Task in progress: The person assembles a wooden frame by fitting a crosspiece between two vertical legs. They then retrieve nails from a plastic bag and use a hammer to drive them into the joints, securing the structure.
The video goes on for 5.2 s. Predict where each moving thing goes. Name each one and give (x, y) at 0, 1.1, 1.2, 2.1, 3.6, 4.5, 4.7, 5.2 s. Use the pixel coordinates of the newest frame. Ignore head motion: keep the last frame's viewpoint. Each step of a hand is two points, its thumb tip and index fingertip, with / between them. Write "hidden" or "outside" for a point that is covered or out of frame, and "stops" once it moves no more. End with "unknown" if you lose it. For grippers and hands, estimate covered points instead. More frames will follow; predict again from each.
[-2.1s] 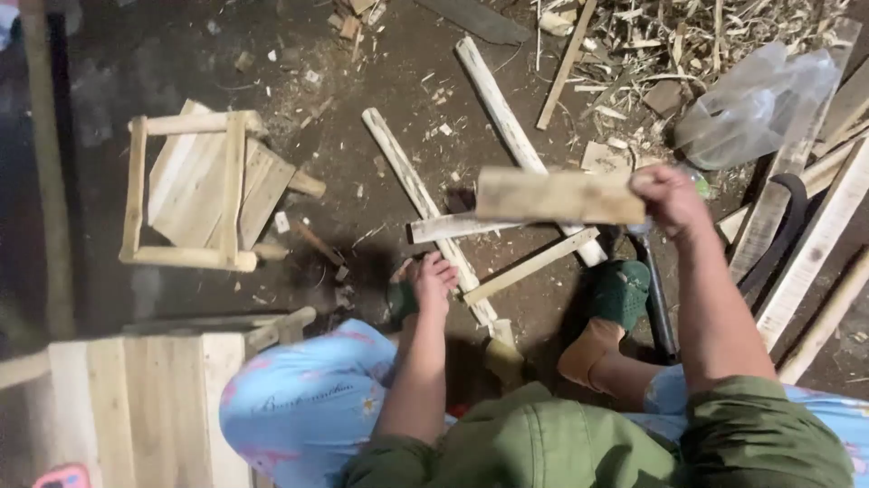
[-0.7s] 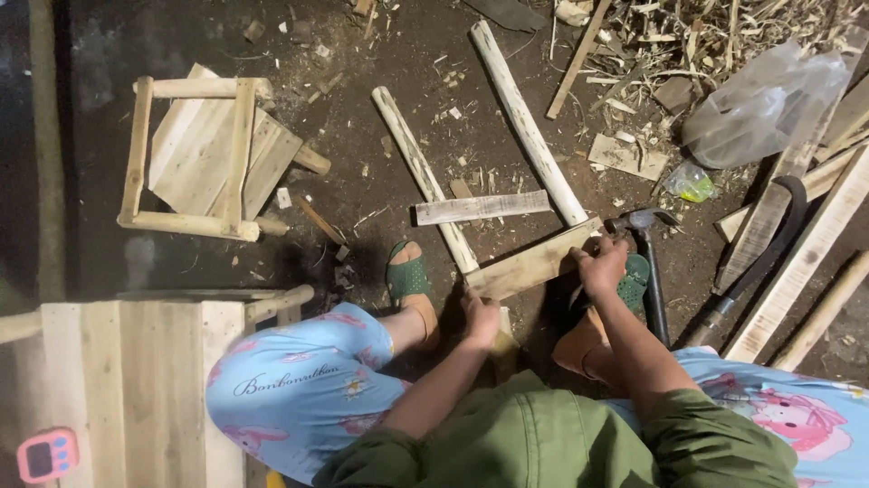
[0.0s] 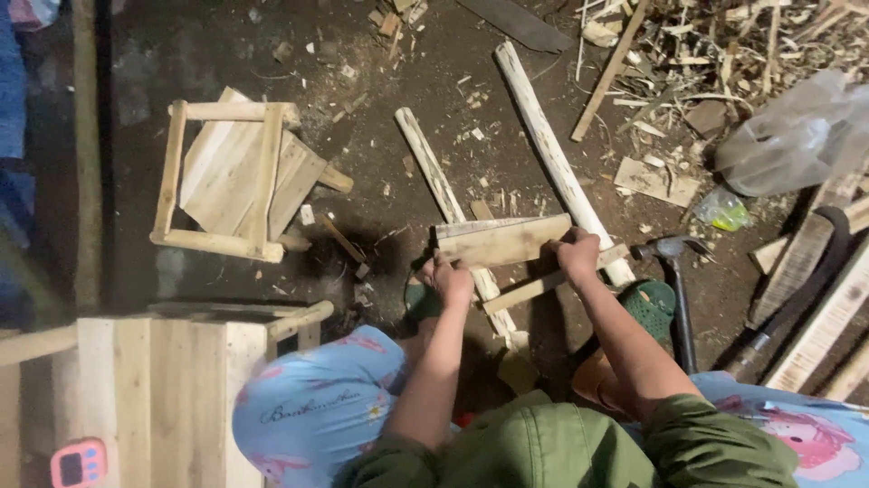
wide tan wooden plank: (504, 243) (500, 238) (499, 236) (523, 267) (707, 228) (704, 236) stops
narrow pale wooden slat: (489, 224) (489, 224) (489, 224) (489, 224) (495, 227) (451, 145) (448, 117) (457, 123)
wooden frame of two legs joined by a crossbar: (516, 206) (516, 206) (516, 206) (516, 206) (516, 206) (498, 232) (499, 225) (491, 217)
left hand: (462, 260)/(439, 250) (462, 253)/(436, 243) (463, 252)/(435, 241) (487, 298)/(460, 286) (438, 237)/(426, 236) (399, 142)/(392, 135) (391, 135)/(391, 129) (405, 155)/(404, 154)
right hand: (548, 244)/(563, 237) (546, 243)/(568, 227) (543, 242)/(561, 228) (582, 266)/(593, 251) (750, 261)/(803, 263) (561, 280)/(582, 264) (566, 291)/(582, 268) (539, 132)/(546, 124)

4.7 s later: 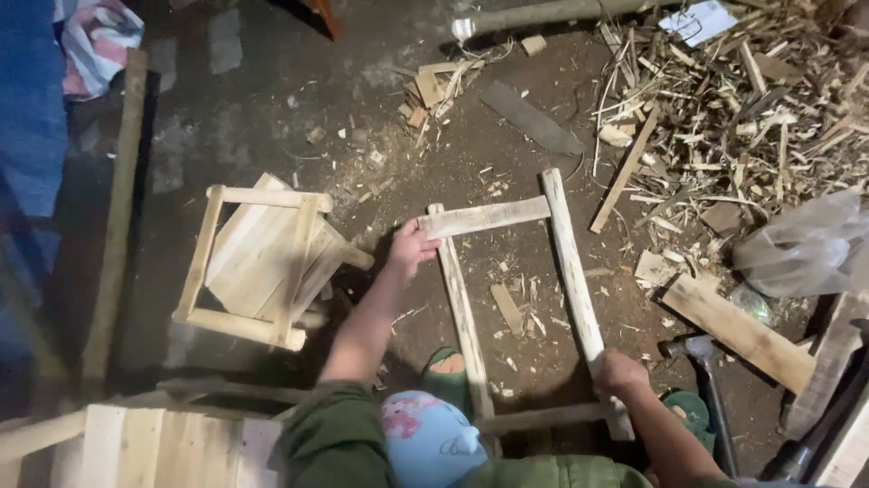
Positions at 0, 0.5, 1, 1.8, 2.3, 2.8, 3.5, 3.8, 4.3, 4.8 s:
narrow pale wooden slat: (483, 217) (490, 226) (499, 232) stops
left hand: (425, 228)/(424, 221) (434, 244)/(431, 240) (442, 245)/(435, 236) (430, 238)/(433, 241) (439, 246)/(433, 241) (445, 248)/(433, 240) (443, 249)/(436, 245) (444, 249)/(435, 241) (455, 260)/(432, 233) (451, 256)/(432, 231)
right hand: (596, 391)/(610, 366) (569, 234)/(574, 225) (558, 224)/(563, 215) (553, 215)/(563, 213) (554, 211)/(559, 217) (552, 219)/(560, 220) (551, 217)/(554, 210) stops

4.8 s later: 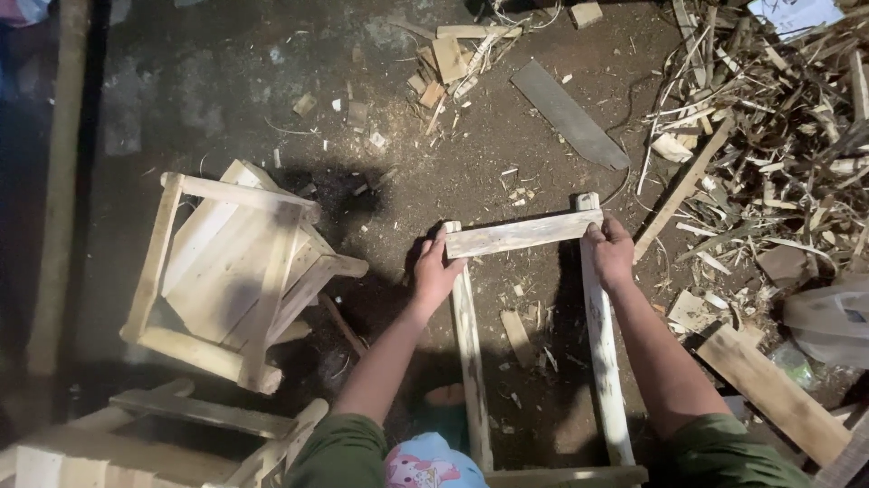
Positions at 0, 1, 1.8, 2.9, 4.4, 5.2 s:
left hand: (467, 264)/(446, 230) (465, 263)/(445, 226) (466, 256)/(452, 220) (463, 256)/(450, 222) (463, 246)/(448, 217) (467, 250)/(447, 216)
right hand: (590, 227)/(594, 216) (591, 223)/(595, 217) (565, 258)/(594, 214) (584, 234)/(596, 235) (592, 221)/(600, 218) (591, 220)/(599, 217)

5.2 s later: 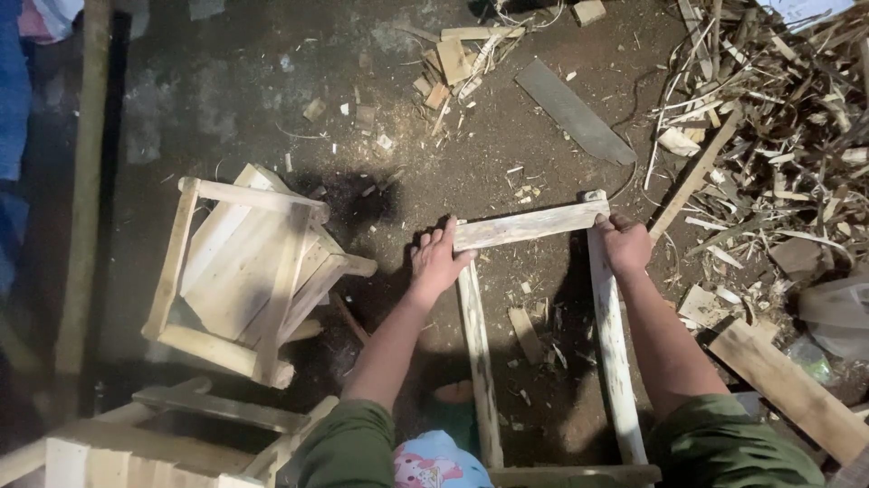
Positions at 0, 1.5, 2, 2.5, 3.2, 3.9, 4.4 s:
left hand: (474, 253)/(453, 219) (472, 256)/(453, 235) (470, 264)/(452, 235) (474, 261)/(452, 233) (472, 262)/(451, 235) (473, 261)/(441, 228) (496, 458)/(485, 352)
right hand: (598, 221)/(607, 217) (597, 218)/(602, 218) (597, 218)/(603, 220) (585, 240)/(602, 226) (586, 240)/(601, 228) (601, 236)/(644, 190) outside

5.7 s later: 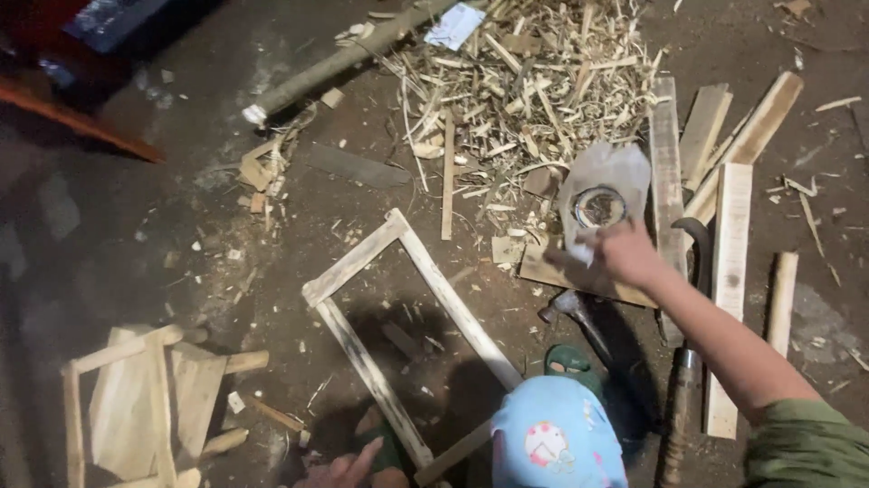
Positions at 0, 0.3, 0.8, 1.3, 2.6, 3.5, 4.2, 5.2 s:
translucent plastic bag: (603, 199) (603, 212) (613, 204) (624, 208) (612, 193) stops
left hand: (359, 472)/(376, 443) (381, 444)/(385, 449) unknown
right hand: (600, 257)/(588, 246) (589, 264)/(584, 245) (599, 221)/(615, 212) (597, 216)/(605, 222) (546, 256)/(542, 257) (500, 272)/(488, 280) (514, 398)/(522, 400) (502, 387)/(518, 372)

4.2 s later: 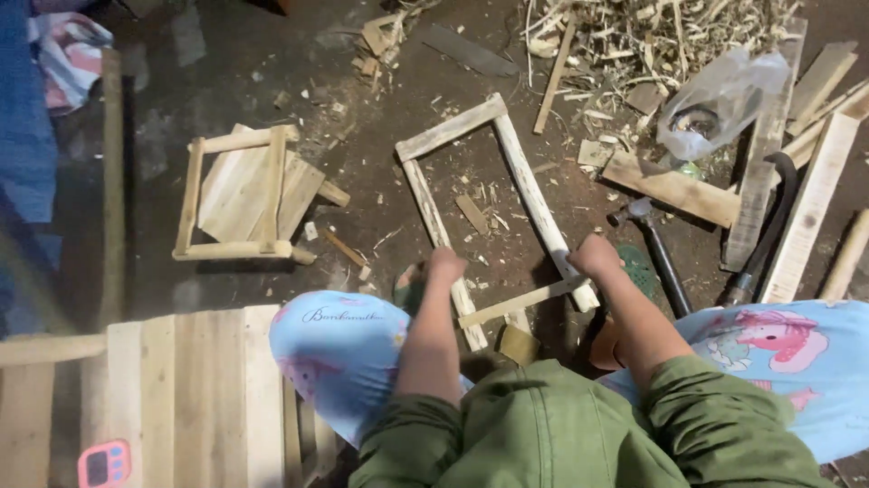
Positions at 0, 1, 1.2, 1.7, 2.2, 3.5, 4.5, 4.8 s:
narrow pale wooden slat: (451, 129) (451, 129) (451, 129) (467, 148) (469, 151) (465, 161) stops
wooden frame of two legs joined by a crossbar: (494, 224) (489, 215) (495, 220) (497, 251) stops
left hand: (454, 262)/(454, 259) (461, 275)/(451, 276) (454, 283)/(450, 285) (459, 309)/(455, 310) (461, 311)/(456, 308) (517, 146)/(517, 140) stops
right hand: (576, 257)/(581, 263) (556, 265)/(573, 259) (556, 273)/(571, 266) (566, 307)/(575, 303) (573, 304)/(578, 304) (526, 137)/(523, 129) (518, 141)/(519, 136) (521, 144)/(524, 135)

